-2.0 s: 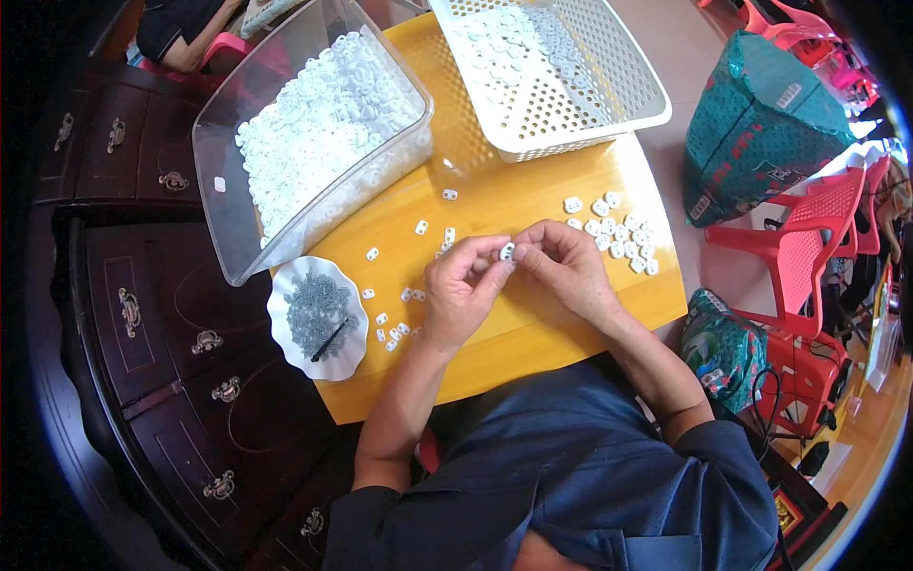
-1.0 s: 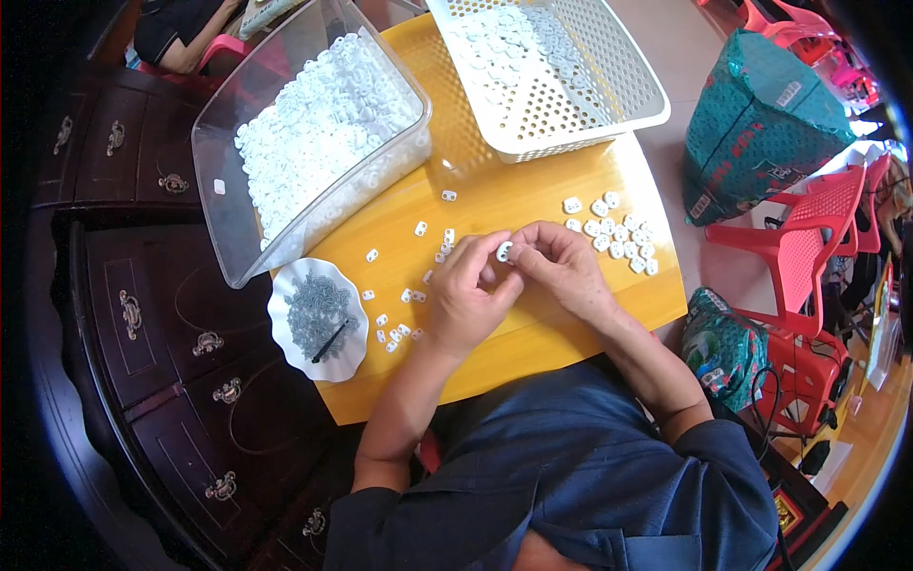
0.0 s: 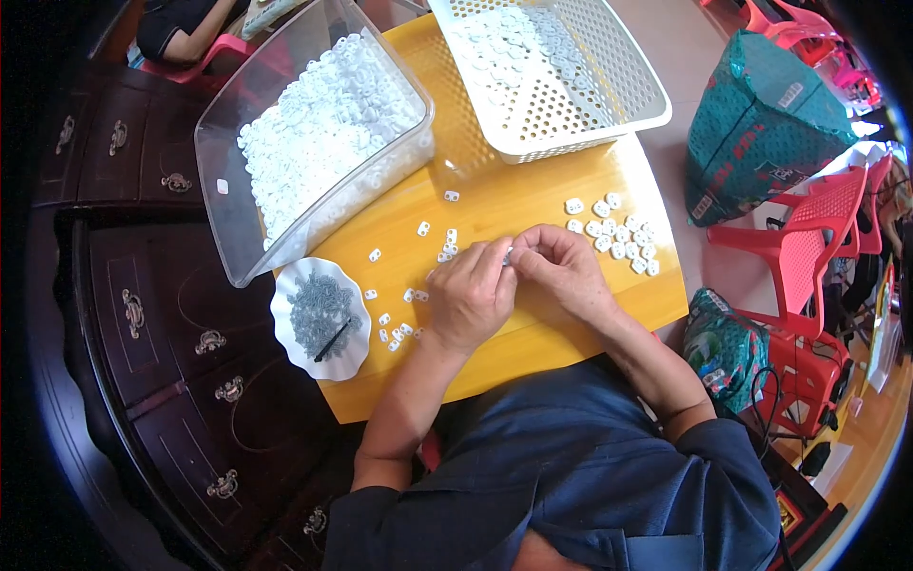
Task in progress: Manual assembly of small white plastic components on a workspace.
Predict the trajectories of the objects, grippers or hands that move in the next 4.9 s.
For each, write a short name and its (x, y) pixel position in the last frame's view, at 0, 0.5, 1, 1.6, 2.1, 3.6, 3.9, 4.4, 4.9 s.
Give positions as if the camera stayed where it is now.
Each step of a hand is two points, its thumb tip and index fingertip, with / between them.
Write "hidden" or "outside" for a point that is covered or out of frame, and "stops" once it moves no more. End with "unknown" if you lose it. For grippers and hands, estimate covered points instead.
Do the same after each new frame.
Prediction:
right hand: (516, 252)/(512, 254) (525, 237)/(513, 252) (529, 233)/(514, 249) (508, 249)/(501, 252) (512, 244)/(507, 244) (523, 243)/(522, 256) stops

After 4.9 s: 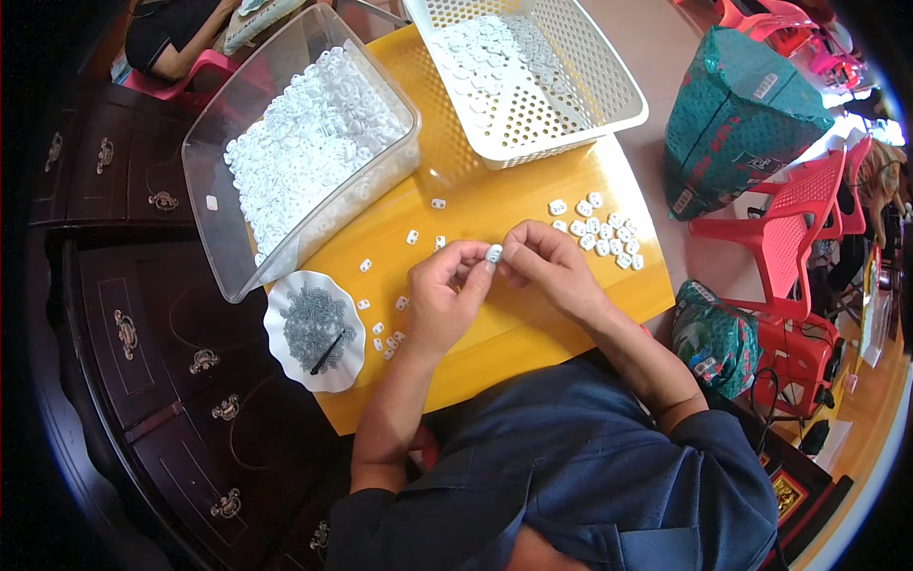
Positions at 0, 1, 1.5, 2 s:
left hand: (492, 263)/(495, 253) (496, 270)/(495, 244) (502, 274)/(500, 250) (503, 282)/(497, 261)
right hand: (510, 245)/(507, 257) (511, 255)/(509, 248) (511, 260)/(511, 252) (510, 264)/(514, 258)

